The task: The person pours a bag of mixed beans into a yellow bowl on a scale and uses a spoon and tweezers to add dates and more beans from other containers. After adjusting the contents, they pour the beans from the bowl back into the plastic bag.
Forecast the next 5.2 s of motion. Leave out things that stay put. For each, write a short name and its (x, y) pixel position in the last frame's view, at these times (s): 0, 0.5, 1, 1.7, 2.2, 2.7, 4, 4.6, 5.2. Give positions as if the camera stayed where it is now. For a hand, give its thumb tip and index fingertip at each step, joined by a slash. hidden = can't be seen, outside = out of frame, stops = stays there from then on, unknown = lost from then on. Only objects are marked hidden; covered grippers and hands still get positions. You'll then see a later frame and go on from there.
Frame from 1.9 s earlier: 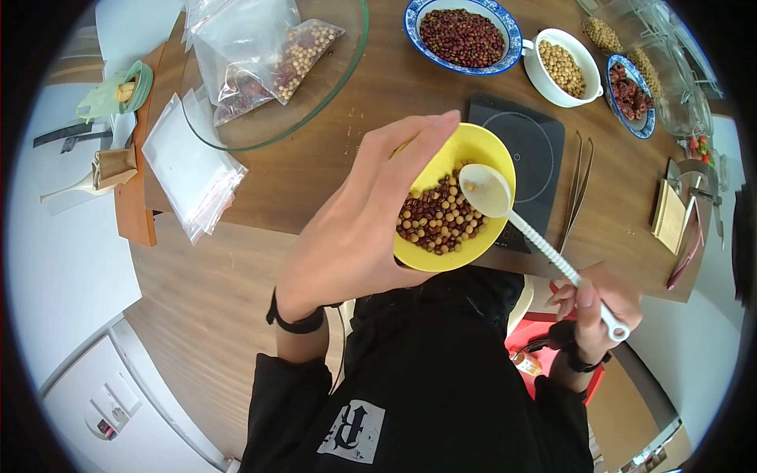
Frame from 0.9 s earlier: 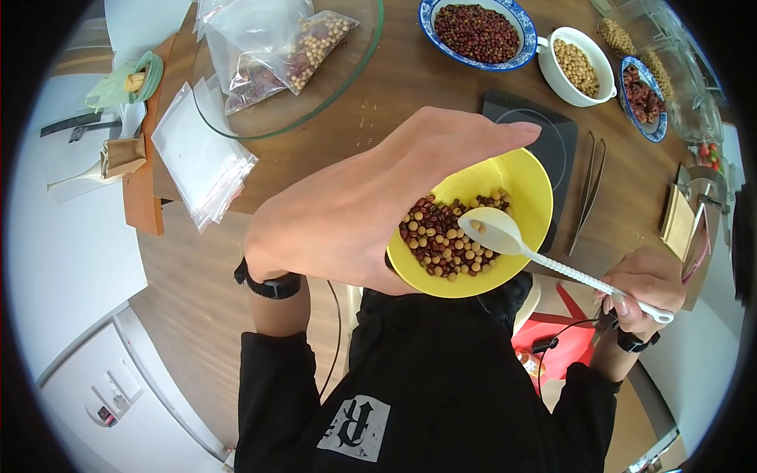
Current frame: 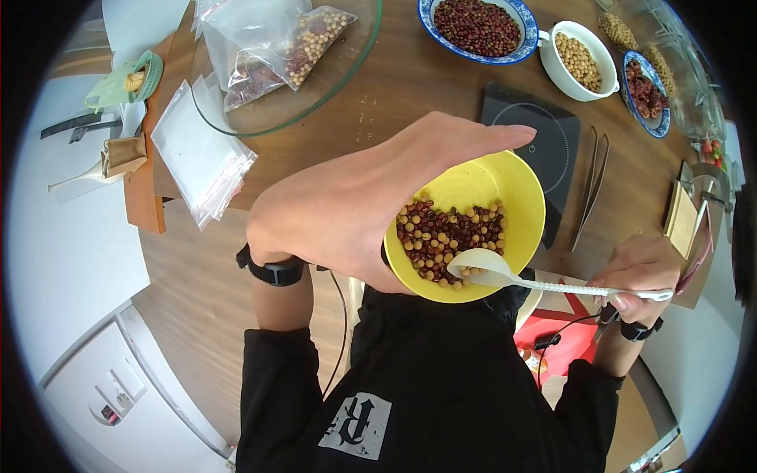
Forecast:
yellow bowl: (464, 223) (466, 225) (467, 223) (472, 206) stops
white long-handled spoon: (555, 287) (540, 290) (535, 289) (567, 249) (550, 264) (545, 268) (535, 272) (528, 271) (518, 269)
left hand: (419, 289)/(513, 134) (422, 288)/(511, 138) (426, 285)/(512, 136) (452, 272)/(497, 113) (454, 271)/(498, 112) (456, 271)/(501, 112) (459, 269)/(504, 116) (459, 256)/(514, 122) unknown
right hand: (607, 300)/(597, 288) (595, 304)/(584, 289) (592, 307)/(581, 295) (624, 278)/(599, 283) (598, 299)/(589, 293) (590, 302)/(583, 293) (587, 299)/(573, 295) (585, 298)/(568, 293) (573, 296)/(556, 290)

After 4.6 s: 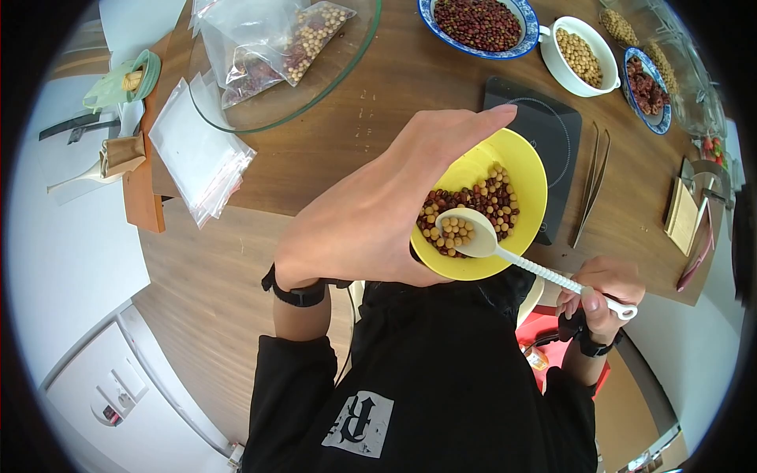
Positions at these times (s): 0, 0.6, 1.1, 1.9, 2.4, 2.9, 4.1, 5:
yellow bowl: (477, 205) (477, 205) (477, 206) (482, 192) (507, 172) stops
white long-handled spoon: (531, 267) (520, 265) (515, 259) (558, 226) (552, 225) (555, 226) (476, 248) (474, 261)
metal tweezers: (593, 186) (593, 186) (593, 186) (593, 186) (593, 186) (593, 186) (631, 208) (566, 228)
right hand: (588, 294)/(571, 290) (577, 292)/(559, 286) (571, 282)/(551, 287) (611, 263)/(581, 263) (591, 257)/(566, 260) (592, 274)/(562, 269) (632, 239)/(645, 220) (590, 250)/(606, 225)

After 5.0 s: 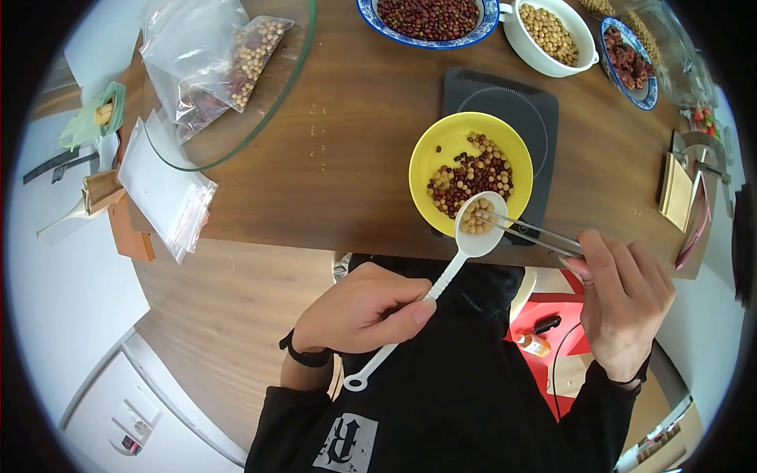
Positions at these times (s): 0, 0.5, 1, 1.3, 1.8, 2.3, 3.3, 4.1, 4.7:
white long-handled spoon: (439, 286) (439, 289) (423, 278) (415, 278) (423, 281) (420, 282) (480, 114) (539, 71) (431, 283)
metal tweezers: (544, 238) (539, 241) (550, 221) (542, 218) (522, 228) (527, 231) (615, 210) (607, 189) (606, 168)
left hand: (433, 310)/(405, 322) (435, 311)/(407, 321) (423, 294)/(398, 312) (414, 293)/(390, 312) (421, 298)/(394, 312) (420, 296)/(393, 310) (501, 87)/(471, 155) (552, 70)/(523, 76) (439, 276)/(453, 278)
right hand: (573, 260)/(590, 235) (566, 264)/(584, 237) (586, 251)/(600, 226) (577, 246)/(592, 221) (555, 251)/(572, 229) (566, 253)/(583, 232) (612, 231)/(611, 223) (596, 209)/(606, 209) (598, 175)/(610, 182)

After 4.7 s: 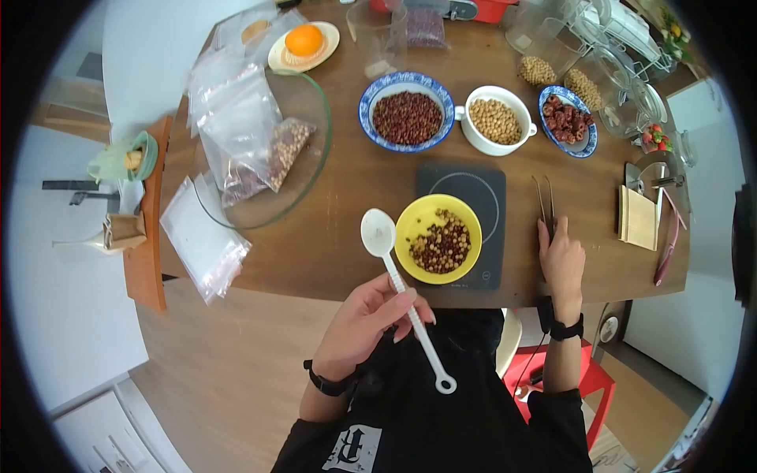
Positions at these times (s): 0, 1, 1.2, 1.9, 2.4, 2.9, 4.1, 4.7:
yellow bowl: (438, 239) (438, 239) (438, 239) (438, 239) (445, 236) (430, 236) (407, 237) (412, 245)
white long-handled spoon: (405, 297) (418, 268) (435, 257) (509, 280) (458, 279) (484, 283) (481, 293) (484, 291)
left hand: (408, 291)/(419, 295) (418, 263)/(430, 269) (432, 247)/(446, 256) (388, 232)/(382, 189) (437, 275)/(449, 196) (427, 258)/(435, 211) (419, 268)/(401, 207) (421, 278)/(414, 224)
right hand: (544, 223)/(557, 225) (543, 234)/(561, 232) (496, 287)/(523, 249) (513, 302)/(520, 296) (458, 293)/(461, 275) (481, 320)/(492, 301) (484, 328)/(494, 312) (500, 328)/(504, 307)

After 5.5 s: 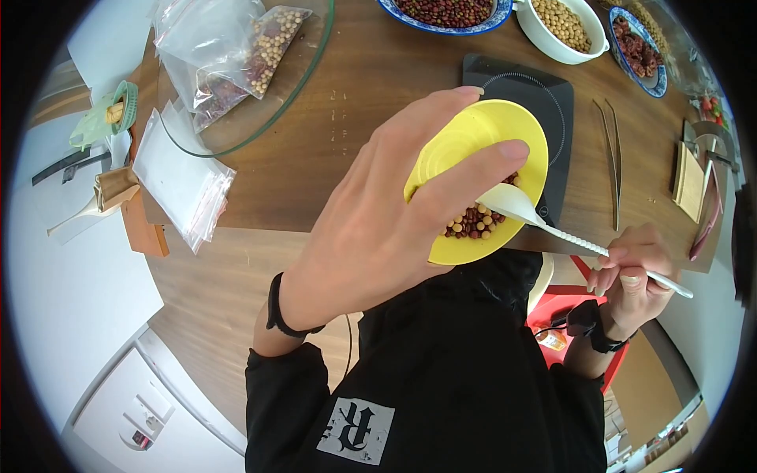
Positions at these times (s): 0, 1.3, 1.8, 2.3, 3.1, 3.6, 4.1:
yellow bowl: (475, 182) (470, 181) (467, 181) (467, 180) (465, 183) (462, 179) (459, 176)
white long-handled spoon: (577, 241) (570, 253) (559, 251) (565, 244) (561, 238) (545, 252) (555, 248)
left hand: (472, 230)/(511, 154) (476, 233)/(506, 130) (471, 231)/(502, 132) (467, 238)/(486, 125) (465, 239)/(489, 138) (466, 224)/(496, 134) (464, 227)/(480, 133)
right hand: (629, 276)/(611, 253) (624, 276)/(605, 262) (620, 262)/(598, 254) (619, 262)/(600, 252) (623, 241)/(598, 241) (606, 268)/(581, 260) (621, 257)/(592, 254)

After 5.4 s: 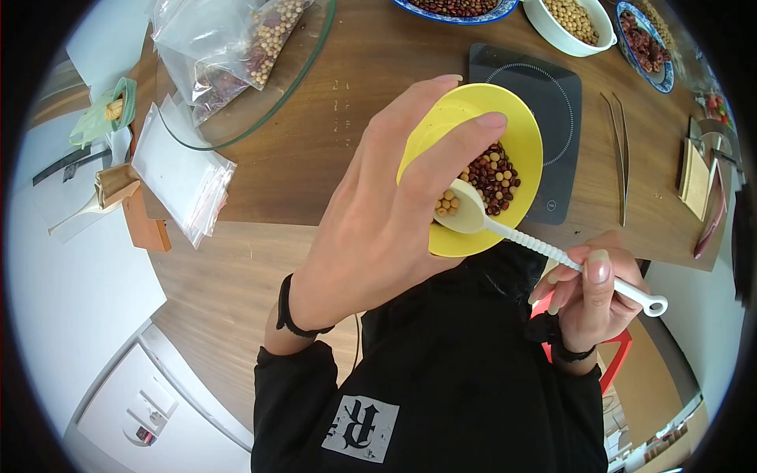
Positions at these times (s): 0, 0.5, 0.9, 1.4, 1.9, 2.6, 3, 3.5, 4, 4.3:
yellow bowl: (470, 169) (465, 168) (466, 167) (470, 166) (474, 158) (494, 175) (489, 153) (504, 193) (508, 202) (507, 204)
white long-handled spoon: (538, 246) (527, 258) (527, 259) (526, 248) (553, 185) (649, 63) (695, 142) (602, 249) (606, 245) (604, 237)
left hand: (475, 219)/(504, 123) (467, 220)/(484, 114) (468, 221)/(475, 104) (473, 225)/(479, 103) (480, 217)/(473, 92) (491, 243)/(455, 93) (493, 237)/(461, 81) (510, 259)/(513, 123) (511, 258)/(516, 139) (509, 260)/(523, 152)
right hand: (597, 266)/(573, 259) (568, 281)/(552, 267) (563, 285)/(552, 272) (575, 264)/(549, 260) (627, 194)/(588, 189) (676, 82)/(657, 64) (735, 214)/(711, 171) (624, 303)/(621, 276) (643, 272)/(643, 256) (626, 260)/(634, 248)

